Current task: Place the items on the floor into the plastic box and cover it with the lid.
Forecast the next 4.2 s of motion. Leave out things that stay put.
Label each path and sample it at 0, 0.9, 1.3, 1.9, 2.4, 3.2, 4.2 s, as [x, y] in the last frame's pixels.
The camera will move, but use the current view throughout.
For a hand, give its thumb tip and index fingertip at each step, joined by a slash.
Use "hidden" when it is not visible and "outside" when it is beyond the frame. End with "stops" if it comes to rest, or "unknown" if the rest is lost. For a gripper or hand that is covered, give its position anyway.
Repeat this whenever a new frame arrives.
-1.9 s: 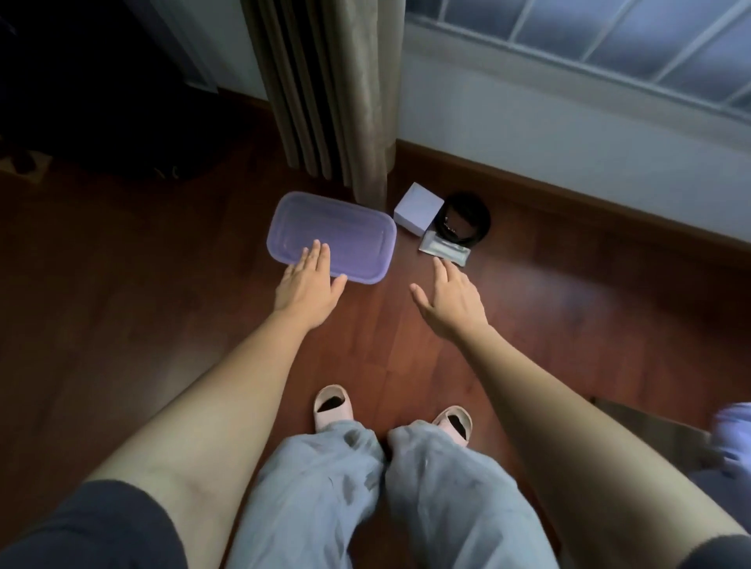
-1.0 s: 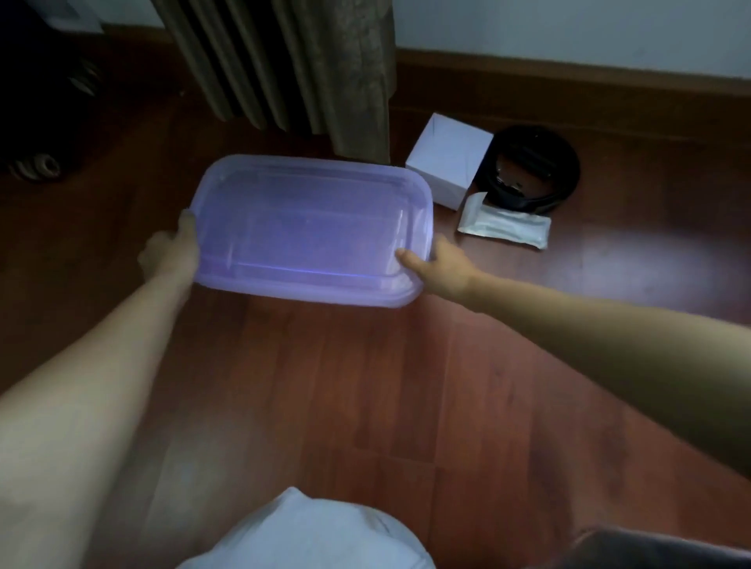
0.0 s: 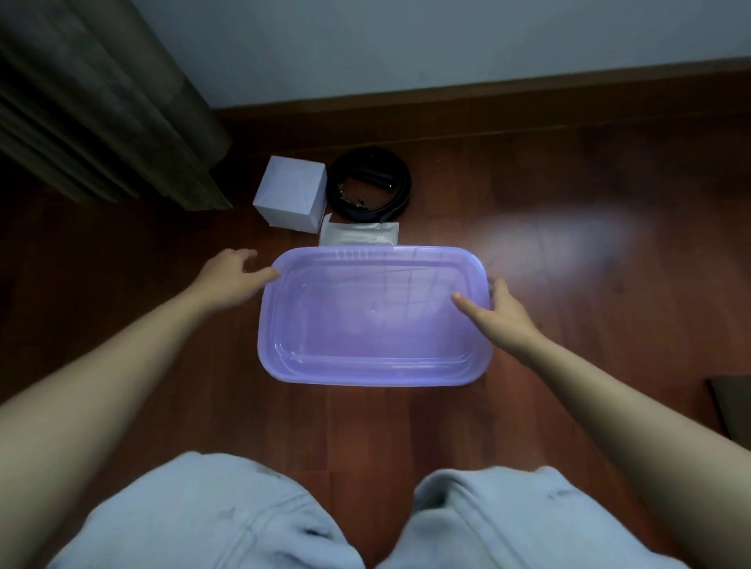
purple plastic lid: [375, 314] [369, 316] [370, 309] [497, 220] [542, 261] [529, 260] [529, 260]
small white cardboard box: [291, 194] [291, 194] [291, 194] [291, 194] [291, 194] [295, 191] [340, 196]
left hand: [279, 268]/[253, 244] [298, 268]/[282, 262] [292, 261]/[279, 256] [294, 224]/[276, 199] [278, 283]/[282, 260] [314, 214]/[288, 175] [305, 224]/[306, 203]
right hand: [454, 297]/[479, 282] [461, 288]/[475, 273] [461, 285]/[472, 273] [585, 271]/[598, 264] [572, 317]/[594, 322] [479, 319]/[485, 260] [478, 317]/[483, 258]

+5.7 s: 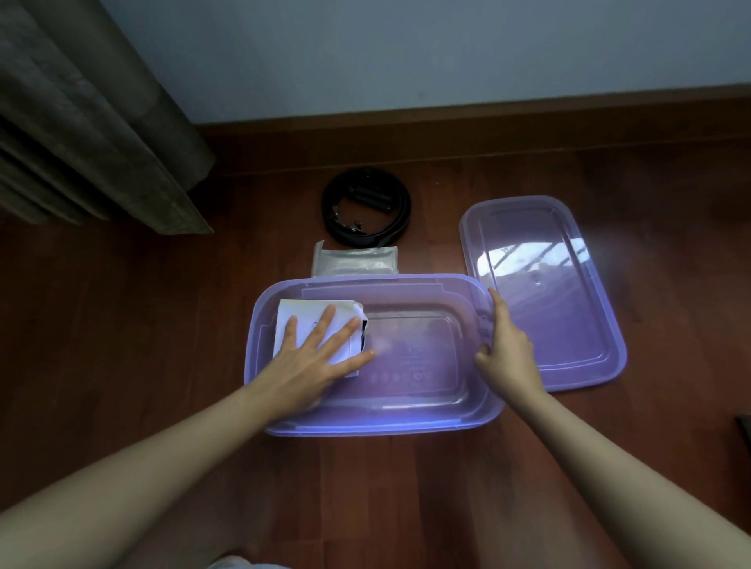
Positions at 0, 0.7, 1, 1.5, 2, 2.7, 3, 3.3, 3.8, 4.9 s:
coiled black belt: [366, 206] [370, 201] [368, 204] [391, 162] [421, 351] stops
watch strap in white packet: [356, 260] [356, 260] [356, 260] [356, 260] [356, 260] [356, 260] [360, 258] [366, 197] [446, 306] [424, 313]
left hand: [319, 374]/[372, 337] [344, 203]/[345, 193] [353, 210]/[345, 216] [354, 185]/[359, 174] [398, 319]/[401, 313] [393, 232]/[383, 238] [347, 273]/[336, 244] [353, 220]/[341, 220] [413, 325]/[431, 316] [377, 216]/[363, 203]
right hand: [493, 352]/[494, 288] [490, 353]/[491, 289] [491, 351]/[491, 288] [483, 333]/[487, 289] [502, 314]/[489, 298] [483, 332]/[481, 308] [484, 333]/[481, 309] [483, 333]/[480, 309] [504, 314]/[490, 304] [494, 312]/[479, 312]

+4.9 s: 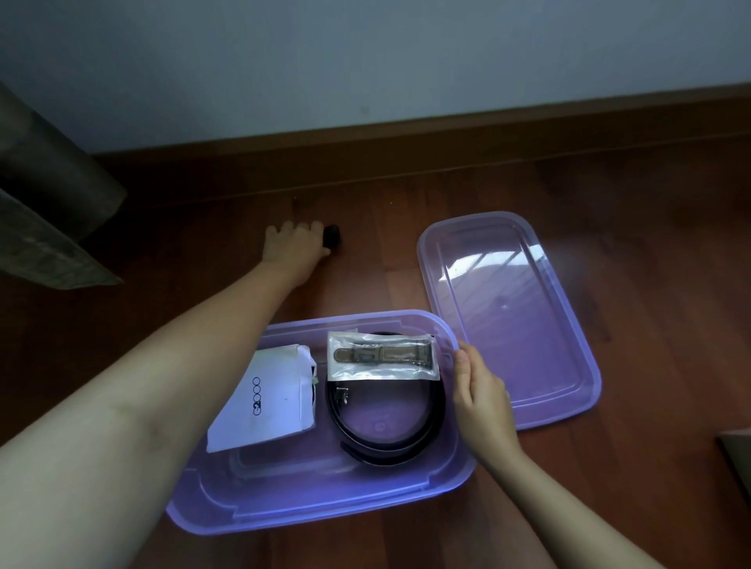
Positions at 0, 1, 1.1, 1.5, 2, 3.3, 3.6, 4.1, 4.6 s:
purple plastic box: [323, 422] [323, 436] [323, 436] [323, 436] [323, 436] [316, 437] [320, 435] outside outside
purple plastic lid: [509, 316] [509, 316] [510, 317] [527, 273] [338, 388] [325, 412] [328, 410] [49, 419] outside
small white cardboard box: [265, 397] [265, 397] [265, 397] [265, 397] [265, 397] [265, 397] [259, 400] outside outside
coiled black belt: [385, 405] [385, 405] [385, 405] [385, 405] [385, 405] [385, 405] [387, 399] [138, 388] outside
watch strap in white packet: [383, 355] [383, 355] [383, 355] [383, 355] [383, 355] [383, 355] [383, 356] [116, 332] outside
small black cylindrical object: [322, 236] [405, 405] [404, 407] [390, 419] [390, 419] [390, 419] [389, 417] [141, 405] hidden
left hand: [326, 244]/[310, 231] [388, 411]/[379, 404] [390, 410]/[380, 404] [358, 275]/[370, 296] [188, 394]/[165, 349] [188, 432]/[169, 388] [188, 426]/[164, 395] outside outside
right hand: [459, 352]/[444, 349] [530, 386]/[570, 432] [544, 388]/[581, 427] [595, 340]/[620, 347] [464, 378]/[484, 340] [448, 398]/[462, 341] [436, 389]/[457, 362] [127, 387]/[180, 345] outside

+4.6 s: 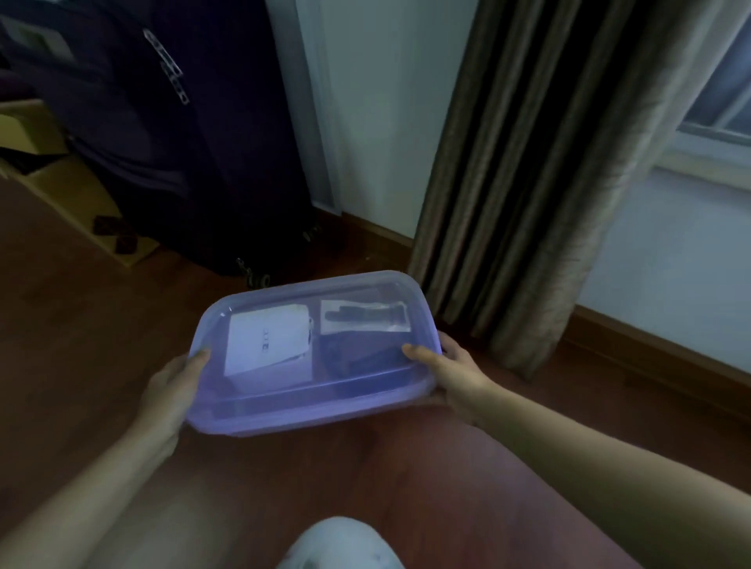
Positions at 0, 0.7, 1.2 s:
purple plastic box: [313, 358] [324, 303] [346, 269]
purple plastic lid: [313, 348] [323, 298] [347, 266]
small white cardboard box: [269, 345] [298, 293] [327, 253]
coiled black belt: [366, 346] [356, 304] [372, 277]
watch strap in white packet: [365, 317] [362, 288] [381, 266]
left hand: [205, 346]/[207, 352] [306, 319]/[299, 318] [330, 290]/[333, 284]
right hand: [402, 346]/[414, 331] [372, 308]/[392, 308] [369, 297]/[393, 299]

